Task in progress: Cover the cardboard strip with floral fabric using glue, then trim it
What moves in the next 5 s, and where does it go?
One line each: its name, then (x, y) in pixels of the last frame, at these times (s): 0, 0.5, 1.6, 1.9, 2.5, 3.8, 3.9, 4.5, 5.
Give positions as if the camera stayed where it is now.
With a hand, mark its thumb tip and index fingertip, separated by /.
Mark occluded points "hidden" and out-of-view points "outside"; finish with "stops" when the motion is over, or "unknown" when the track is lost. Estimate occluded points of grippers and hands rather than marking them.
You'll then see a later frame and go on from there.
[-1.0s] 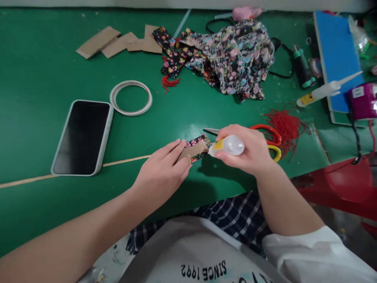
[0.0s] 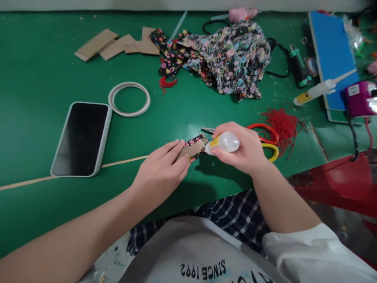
cardboard strip wrapped in floral fabric: (188, 151) (189, 151) (189, 151) (182, 150) (175, 154) (183, 173) stops
white glue bottle with yellow label: (223, 144) (228, 141) (265, 98) (251, 85) (231, 97) (234, 123) (239, 120) (238, 113) (264, 88)
left hand: (190, 162)/(185, 162) (189, 162)/(187, 161) (188, 161)/(189, 154) (183, 157)/(184, 121) (189, 158)/(188, 150) (201, 173)/(202, 175) (201, 173)/(202, 175) (200, 172)/(200, 176) (201, 175)/(198, 175)
right hand: (213, 149)/(217, 140) (212, 147)/(217, 139) (269, 97)/(268, 93) (248, 92)/(252, 79) (232, 106)/(228, 90) (193, 138)/(228, 126) (191, 140)/(235, 127) (214, 104)/(228, 119) (267, 44)/(266, 71)

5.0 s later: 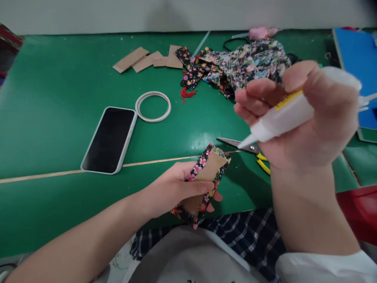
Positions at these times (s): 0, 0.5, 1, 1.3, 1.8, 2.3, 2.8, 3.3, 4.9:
cardboard strip wrapped in floral fabric: (200, 183) (200, 184) (200, 185) (200, 185) (201, 186) (193, 164) (167, 146) (183, 151) (188, 157)
white glue bottle with yellow label: (297, 108) (280, 119) (266, 124) (263, 127) (259, 129) (256, 132) (231, 141) (246, 126) (350, 118)
left hand: (218, 185)/(214, 185) (219, 184)/(214, 184) (219, 186)/(216, 187) (219, 185)/(216, 189) (219, 187)/(215, 188) (216, 173)/(211, 169) (188, 147)/(182, 135) (202, 154)/(203, 151) (210, 166)/(205, 164)
right hand: (305, 71)/(300, 93) (295, 99)/(274, 104) (271, 99)/(253, 117) (264, 107)/(246, 121) (268, 103)/(242, 117) (277, 103)/(243, 116) (225, 128)/(212, 130) (266, 91)/(234, 107) outside/(299, 92)

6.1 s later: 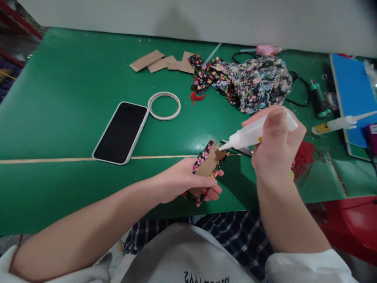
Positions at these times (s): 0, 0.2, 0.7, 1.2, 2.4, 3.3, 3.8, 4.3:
white glue bottle with yellow label: (258, 132) (254, 134) (252, 140) (259, 143) (256, 141) (262, 143) (263, 147) (264, 146)
right hand: (277, 111)/(247, 127) (260, 121)/(241, 132) (242, 134)/(238, 140) (245, 141)/(244, 145) (250, 135)/(245, 143) (241, 140)/(250, 149) (243, 147)/(247, 149) (244, 146)/(248, 146)

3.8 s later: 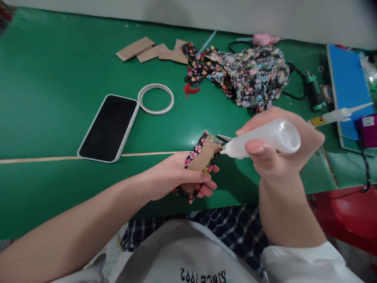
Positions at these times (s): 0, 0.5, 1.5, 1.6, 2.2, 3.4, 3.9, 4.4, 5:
white glue bottle with yellow label: (261, 140) (262, 139) (260, 144) (265, 145) (265, 144) (329, 102) (280, 99) (271, 113) (272, 114)
left hand: (214, 175)/(215, 170) (216, 178)/(216, 172) (216, 180)/(216, 175) (215, 179)/(216, 174) (215, 177)/(216, 172) (218, 185)/(216, 177) (214, 178)/(214, 171) stops
right hand: (239, 141)/(243, 143) (241, 140)/(244, 140) (228, 150)/(243, 149) (234, 148)/(245, 147) (237, 146)/(245, 144) outside/(313, 94) (275, 102)/(275, 98) (262, 117)/(270, 109) (224, 170)/(211, 145)

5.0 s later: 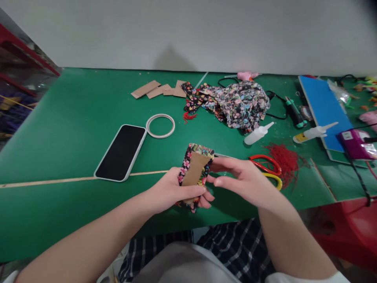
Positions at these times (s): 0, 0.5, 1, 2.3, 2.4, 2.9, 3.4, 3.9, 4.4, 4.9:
cardboard strip wrapped in floral fabric: (193, 176) (193, 180) (187, 186) (193, 185) (192, 185) (193, 184) (191, 180) (192, 179) (190, 175) (195, 183)
left hand: (209, 189)/(211, 185) (207, 193)/(209, 201) (198, 196)/(209, 193) (209, 196)/(210, 199) (209, 197)/(209, 202) (208, 196)/(209, 199) (205, 186)/(206, 197) (205, 177)/(208, 184) (199, 165)/(206, 177) (212, 182)/(209, 197)
right hand: (214, 183)/(204, 163) (204, 172)/(199, 152) (219, 173)/(201, 156) (207, 163)/(210, 176) (206, 165)/(208, 176) (224, 155)/(202, 154) (200, 171)/(199, 146) (200, 171)/(201, 144) (201, 166)/(203, 141) (203, 174)/(202, 146)

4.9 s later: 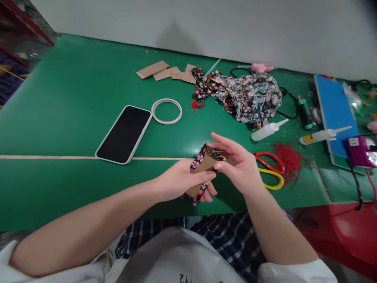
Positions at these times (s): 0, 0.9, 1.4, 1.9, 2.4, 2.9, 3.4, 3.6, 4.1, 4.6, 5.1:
cardboard strip wrapped in floral fabric: (201, 173) (197, 182) (195, 182) (201, 179) (201, 182) (200, 183) (200, 183) (200, 183) (198, 178) (196, 181) (196, 175)
left hand: (219, 174)/(214, 188) (219, 179)/(212, 202) (216, 178)/(211, 201) (218, 180)/(215, 187) (217, 186)/(206, 201) (217, 187)/(206, 202) (215, 186)/(206, 202) (215, 186)/(207, 201) (216, 182)/(210, 187) (214, 181)/(209, 190) (214, 178)/(211, 185)
right hand: (212, 165)/(212, 135) (207, 186)/(203, 148) (208, 187)/(201, 149) (241, 137)/(216, 141) (206, 150)/(224, 167) (202, 155)/(219, 170) (200, 159)/(216, 169) (199, 161)/(213, 168) (207, 152)/(219, 167) (200, 156)/(216, 166) (205, 151)/(206, 164)

